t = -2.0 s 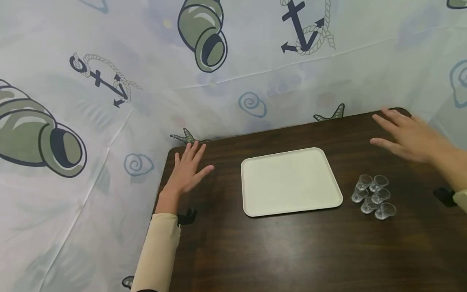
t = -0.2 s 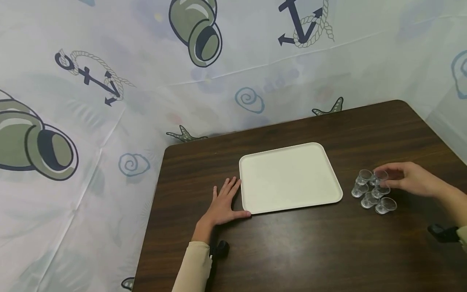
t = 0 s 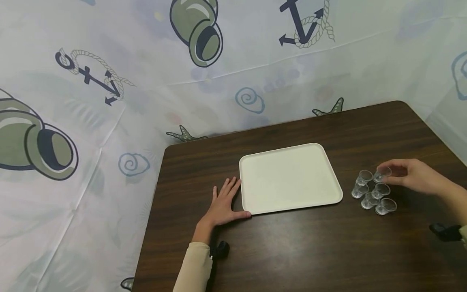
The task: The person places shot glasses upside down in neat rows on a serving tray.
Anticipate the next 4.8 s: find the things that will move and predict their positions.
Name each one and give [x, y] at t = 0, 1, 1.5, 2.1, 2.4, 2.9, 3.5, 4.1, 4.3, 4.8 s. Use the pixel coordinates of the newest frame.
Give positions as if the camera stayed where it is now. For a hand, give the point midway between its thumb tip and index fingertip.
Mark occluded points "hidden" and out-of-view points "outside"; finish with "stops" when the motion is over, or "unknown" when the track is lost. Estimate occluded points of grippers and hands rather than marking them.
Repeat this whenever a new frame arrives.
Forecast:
clear shot glass: [382, 174] [332, 138] [314, 154] hidden hidden hidden [305, 157] stops
right hand: [372, 174] [323, 140] [309, 155] [303, 158] [301, 160] [299, 160] [307, 151] [353, 160] [359, 168] [358, 180]

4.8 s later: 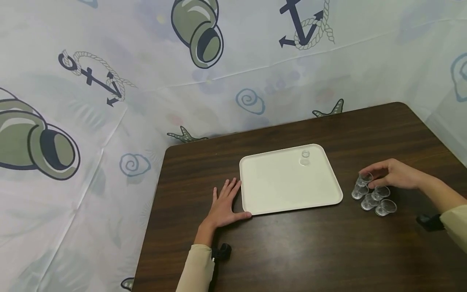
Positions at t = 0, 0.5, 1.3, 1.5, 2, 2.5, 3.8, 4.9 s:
clear shot glass: [364, 179] [364, 179] [361, 154] [345, 151] [307, 158] hidden [292, 159] [292, 159]
right hand: [358, 180] [357, 180] [353, 157] [339, 154] [302, 159] [289, 160] [286, 157] [374, 179]

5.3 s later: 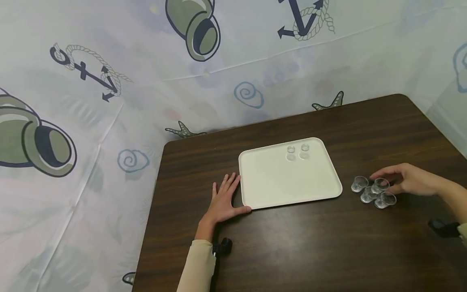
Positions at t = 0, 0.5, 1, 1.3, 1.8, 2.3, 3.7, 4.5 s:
clear shot glass: [380, 186] [378, 187] [379, 178] [377, 161] [341, 156] [314, 160] hidden [309, 162]
right hand: [370, 185] [367, 188] [369, 180] [368, 165] [333, 158] [313, 159] [303, 163] [312, 161]

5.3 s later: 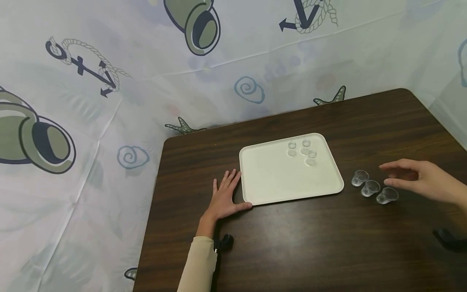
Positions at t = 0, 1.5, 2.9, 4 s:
clear shot glass: [387, 195] [390, 197] [305, 162] hidden
right hand: [378, 174] [379, 197] [301, 162] [294, 159]

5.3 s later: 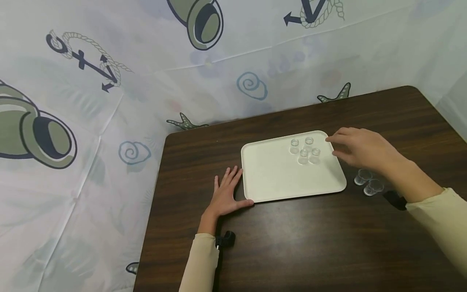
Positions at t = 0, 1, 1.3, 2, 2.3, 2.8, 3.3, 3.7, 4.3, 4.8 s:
clear shot glass: [374, 187] [374, 187] [374, 187] [374, 188] [378, 186] [382, 171] [328, 158] [303, 157] [287, 156] hidden
right hand: [324, 150] [364, 174] [366, 185] [364, 191] [368, 189] [372, 174] [323, 161] [298, 158] [284, 154] [279, 154]

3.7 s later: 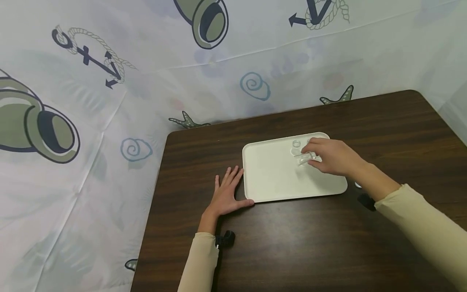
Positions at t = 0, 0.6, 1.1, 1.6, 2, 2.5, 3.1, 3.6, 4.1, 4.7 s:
clear shot glass: [305, 158] [289, 156] hidden hidden hidden [287, 152] stops
clear shot glass: [358, 185] [358, 185] [358, 185] [358, 185] [358, 185] [358, 185] [358, 185] [358, 185] [368, 178] [365, 179]
right hand: [300, 159] [286, 154] [281, 155] [281, 155] [280, 155] [287, 146] [327, 151] [349, 170] [355, 178] [353, 181]

